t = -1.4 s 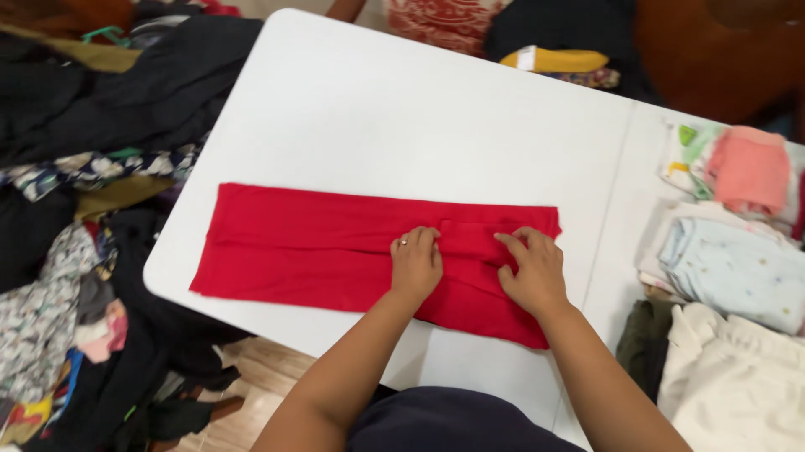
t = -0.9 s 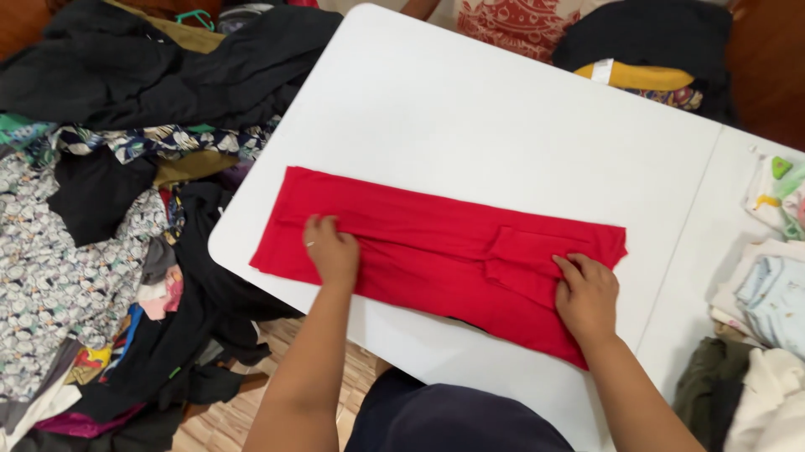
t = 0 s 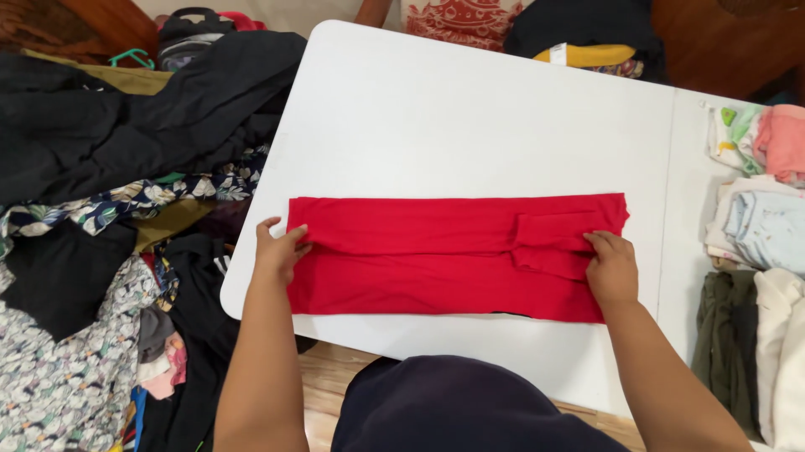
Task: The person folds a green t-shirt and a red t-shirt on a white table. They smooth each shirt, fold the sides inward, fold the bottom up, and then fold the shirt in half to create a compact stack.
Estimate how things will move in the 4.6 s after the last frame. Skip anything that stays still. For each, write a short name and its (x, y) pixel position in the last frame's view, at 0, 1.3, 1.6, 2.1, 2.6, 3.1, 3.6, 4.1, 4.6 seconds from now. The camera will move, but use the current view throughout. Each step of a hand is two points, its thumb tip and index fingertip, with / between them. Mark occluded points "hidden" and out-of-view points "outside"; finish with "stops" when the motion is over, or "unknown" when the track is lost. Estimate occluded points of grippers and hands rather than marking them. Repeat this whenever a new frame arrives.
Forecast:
red GAP t-shirt: (453, 257) (458, 258) (463, 259) (474, 260) (522, 251) (530, 252) (527, 258) (598, 266) (618, 273)
left hand: (304, 230)/(282, 218) (312, 255)/(306, 244) (306, 266)/(283, 251) (316, 232)/(296, 240) (476, 249)/(453, 212) (431, 239)/(420, 213) (437, 253)/(421, 226) (553, 261)/(528, 226) (564, 265)/(547, 237)
right hand: (601, 255)/(588, 236) (632, 282)/(631, 271) (606, 278)/(613, 258) (407, 273)/(404, 239) (509, 232)/(484, 226) (507, 251)/(510, 229) (463, 262)/(480, 229) (604, 262)/(576, 244) (661, 266)/(650, 241)

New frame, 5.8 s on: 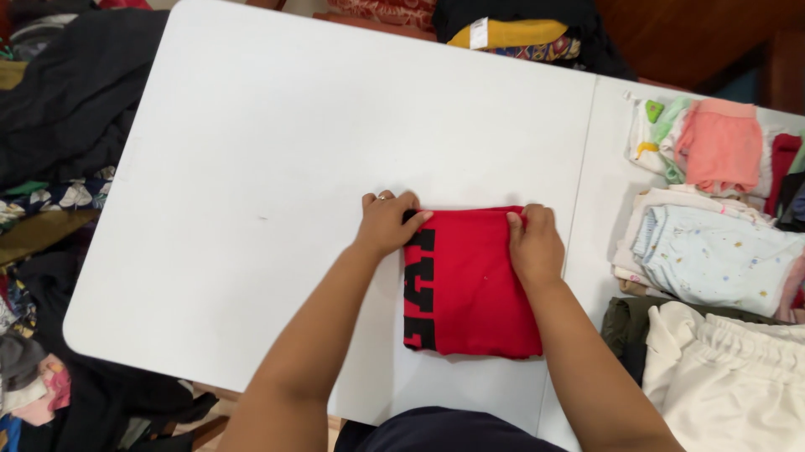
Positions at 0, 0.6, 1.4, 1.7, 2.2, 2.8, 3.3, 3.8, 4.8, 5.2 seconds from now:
red GAP t-shirt: (469, 281) (465, 283) (469, 280) (464, 285) (467, 293) (415, 285) (413, 282) (411, 281) (416, 286) (427, 277)
left hand: (427, 215)/(413, 214) (413, 343)/(410, 320) (438, 312)/(445, 271) (446, 279)/(434, 240) (427, 284)/(406, 262) (393, 369)/(413, 352) (346, 313)/(340, 322) (349, 256)/(338, 242) (415, 281)/(375, 238) (370, 263)/(345, 259)
right hand: (511, 215)/(525, 214) (459, 282)/(469, 249) (456, 265)/(464, 231) (472, 250)/(488, 216) (476, 316)/(483, 286) (490, 291)/(490, 274) (473, 321)/(486, 298) (467, 265)/(484, 235) (427, 265)/(449, 228) (490, 268)/(520, 254)

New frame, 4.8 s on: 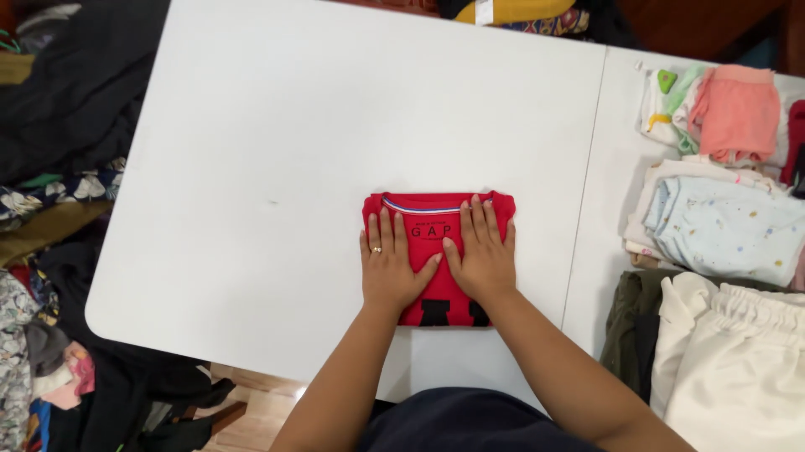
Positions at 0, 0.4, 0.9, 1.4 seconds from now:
red GAP t-shirt: (438, 259) (449, 250) (478, 251) outside
left hand: (437, 254)/(395, 212) (391, 238)/(365, 236) (438, 234)/(408, 197) outside
right hand: (448, 238)/(468, 200) (512, 238)/(541, 223) (546, 240)/(568, 197) outside

